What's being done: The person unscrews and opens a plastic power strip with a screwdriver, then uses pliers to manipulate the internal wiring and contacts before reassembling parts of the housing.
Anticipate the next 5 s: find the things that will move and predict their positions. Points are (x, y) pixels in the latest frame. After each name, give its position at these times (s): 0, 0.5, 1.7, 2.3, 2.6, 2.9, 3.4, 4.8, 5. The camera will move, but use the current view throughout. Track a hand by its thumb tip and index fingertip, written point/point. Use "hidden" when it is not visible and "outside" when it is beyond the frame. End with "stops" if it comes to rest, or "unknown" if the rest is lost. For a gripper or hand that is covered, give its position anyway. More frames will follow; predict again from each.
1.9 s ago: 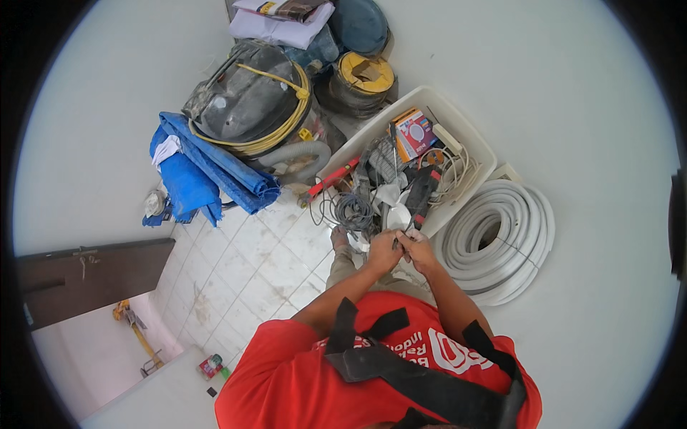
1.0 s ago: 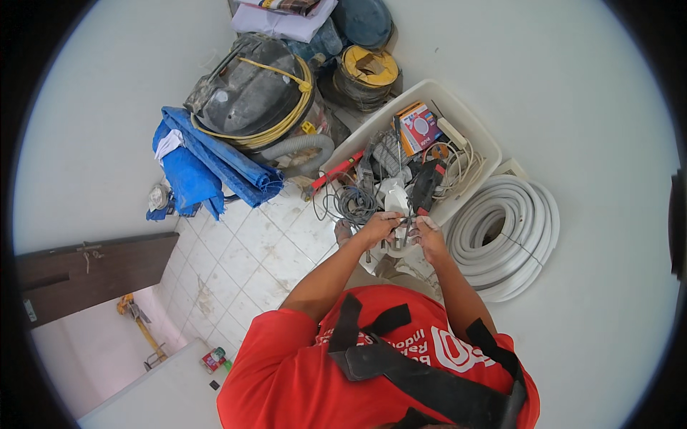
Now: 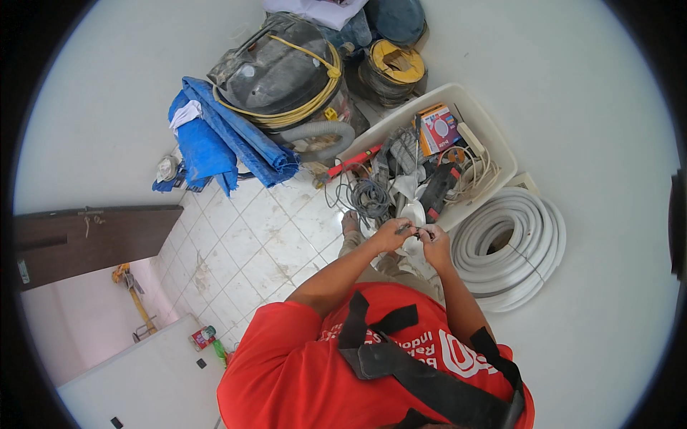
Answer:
left hand: (413, 233)/(411, 229) (409, 230)/(409, 223) (284, 288)/(282, 283) (239, 289)/(240, 289) (224, 274)/(227, 274) (200, 266)/(203, 266) (165, 247)/(168, 249) (180, 177)/(184, 179) (180, 180)/(182, 181)
right hand: (420, 231)/(420, 230) (418, 227)/(418, 224) (405, 236)/(411, 235) (351, 229)/(355, 227) (292, 223)/(296, 220) (270, 221)/(277, 221) (220, 200)/(226, 196) (205, 163)/(210, 163) (202, 162)/(207, 162)

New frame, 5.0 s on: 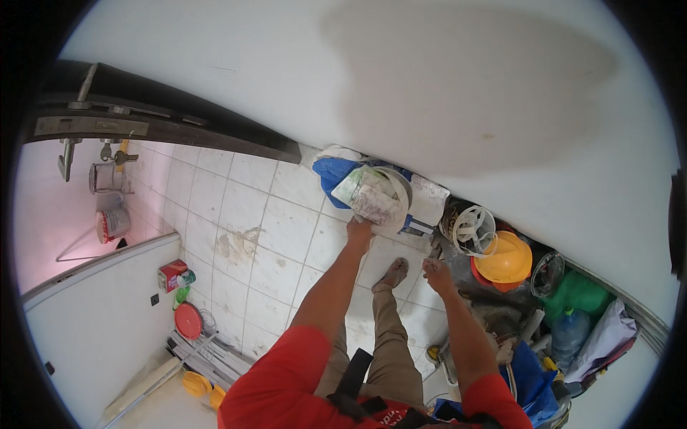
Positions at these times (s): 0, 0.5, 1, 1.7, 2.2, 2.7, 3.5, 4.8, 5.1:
white round container with plastic packet: (376, 198) (360, 250) (345, 229) (377, 190) (385, 207) (385, 207) (385, 207) hidden hidden
metal utility knife: hidden (378, 171) (379, 171) (435, 230) (418, 359) outside outside outside outside
left hand: (372, 218)/(369, 209) (350, 263)/(350, 253) (340, 250)/(339, 240) (363, 213)/(360, 201) (355, 281)/(357, 261) (325, 343)/(332, 339) outside outside outside
right hand: (423, 264)/(423, 262) (403, 211)/(404, 204) (394, 185)/(390, 170) (423, 238)/(427, 236) (421, 361)/(420, 348) outside/(391, 426) outside outside outside

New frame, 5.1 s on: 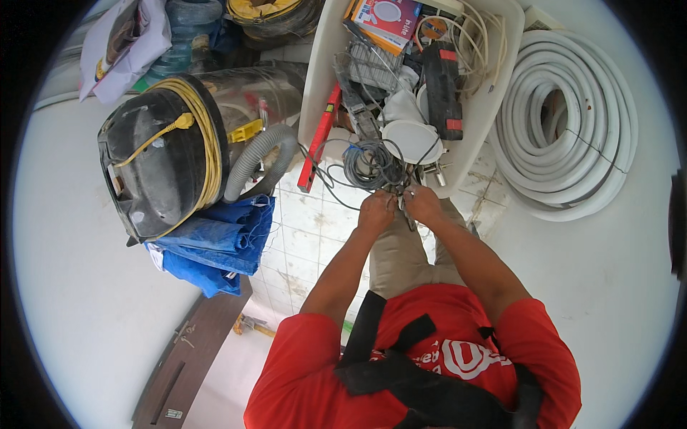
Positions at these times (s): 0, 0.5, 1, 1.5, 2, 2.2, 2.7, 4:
metal utility knife: (408, 197) (404, 206) (401, 213) (452, 209) (472, 213) (477, 216) (480, 219) (470, 221)
left hand: (395, 199)/(392, 199) (394, 200)/(392, 203) (395, 193)/(392, 196) (375, 158)/(373, 153) (411, 188)/(408, 186) (414, 187)/(410, 187) (400, 208)/(391, 194) (409, 247)/(391, 251)
right hand: (406, 194)/(408, 192) (401, 203)/(404, 207) (396, 215)/(398, 216) (447, 199)/(447, 203) (470, 195)/(466, 197) (477, 199)/(473, 203) (479, 205)/(475, 209) (466, 204)/(461, 207)

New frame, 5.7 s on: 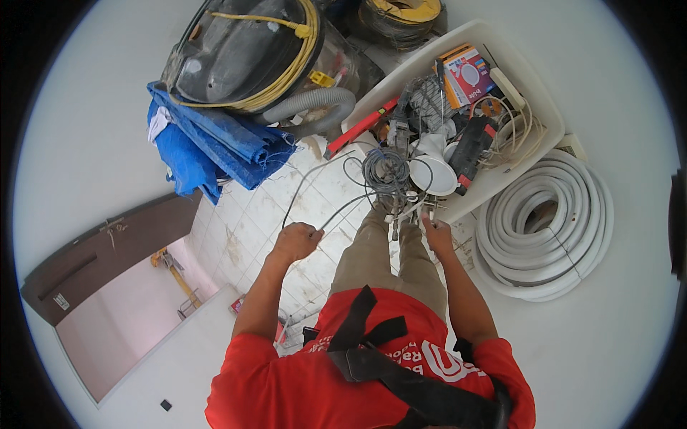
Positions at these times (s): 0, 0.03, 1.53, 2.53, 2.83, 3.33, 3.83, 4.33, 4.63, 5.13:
metal utility knife: (432, 219) (429, 218) (444, 217) (452, 232) (443, 223) (438, 222) (435, 223) (423, 217) stops
left hand: (319, 234)/(309, 241) (316, 231)/(307, 239) (354, 222)/(347, 208) (409, 234)/(409, 224) (407, 238)/(408, 227) (411, 224)/(409, 216) (415, 219)/(407, 216) (416, 224)/(415, 215) (413, 219)/(406, 210) (410, 219)/(403, 216)
right hand: (420, 217)/(425, 231) (418, 216)/(423, 230) (434, 222)/(436, 211) (441, 233)/(443, 221) (432, 231)/(435, 209) (429, 227)/(436, 210) (428, 226)/(435, 209) (419, 225)/(422, 212) (418, 222)/(421, 212) (416, 220)/(418, 212)

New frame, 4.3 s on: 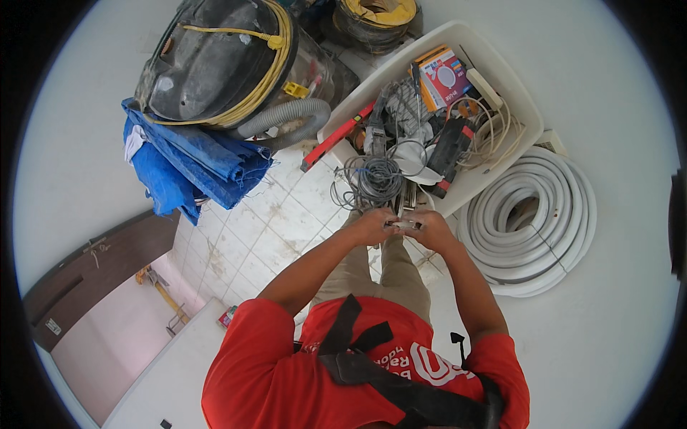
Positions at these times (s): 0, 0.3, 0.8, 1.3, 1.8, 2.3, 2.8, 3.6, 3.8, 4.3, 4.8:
round white downlight with driver box: (420, 173) (420, 173) (419, 173) (419, 173) (418, 172) (421, 172) (421, 173) (420, 173) (424, 174) (421, 166) (454, 121)
metal utility knife: (406, 224) (405, 222) (404, 223) (412, 213) (422, 213) (417, 219) (413, 217) (410, 216) (415, 236) hidden hidden
left hand: (399, 231)/(397, 223) (396, 227)/(388, 218) (393, 227)/(385, 224) (400, 214)/(396, 212) (400, 213)/(399, 203) (402, 218)/(401, 209) (405, 217)/(406, 204) (404, 219)/(408, 204) (385, 179)/(384, 167) (365, 177)/(359, 164) (349, 182)/(345, 173)
right hand: (402, 233)/(404, 219) (401, 230)/(403, 219) (399, 228)/(400, 219) (406, 215)/(407, 210) (413, 214)/(412, 212) (409, 222)/(409, 218) (407, 223)/(408, 217) (403, 221)/(410, 220) (410, 243)/(417, 237) (466, 166)/(462, 163) (486, 121)/(482, 118)

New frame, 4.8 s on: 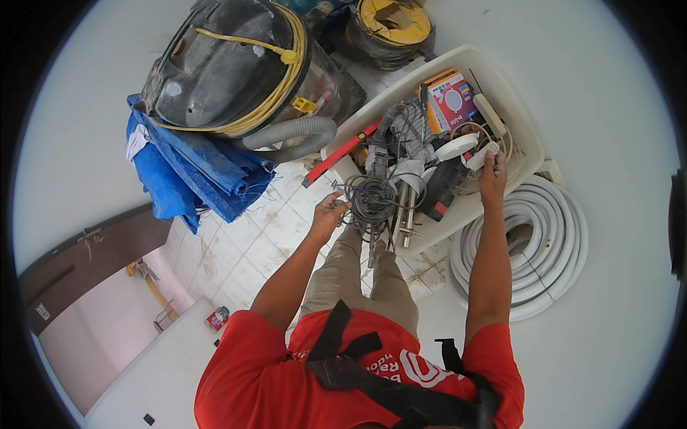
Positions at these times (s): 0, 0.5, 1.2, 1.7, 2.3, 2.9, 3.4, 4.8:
coil of grey cable: (372, 199) (369, 202) (362, 219) (366, 213) (308, 235) (221, 303) (196, 315) (218, 315)
round white downlight with driver box: (456, 147) (437, 147) (450, 144) stops
metal utility knife: hidden hidden hidden (440, 234) (454, 259) (442, 236) (418, 278) (321, 267)
left hand: (349, 203)/(345, 193) (358, 209)/(331, 207) (350, 220)/(346, 221) (360, 213)/(351, 213) (297, 234)/(298, 235) (208, 314)/(214, 310) (190, 324)/(195, 320) (215, 323)/(216, 316)
right hand: (489, 153)/(485, 149) (492, 175)/(490, 178) (482, 151)/(489, 153) (431, 229)/(434, 227) (447, 256)/(452, 253) (432, 235)/(437, 231) (413, 263)/(414, 264) (311, 256)/(311, 255)

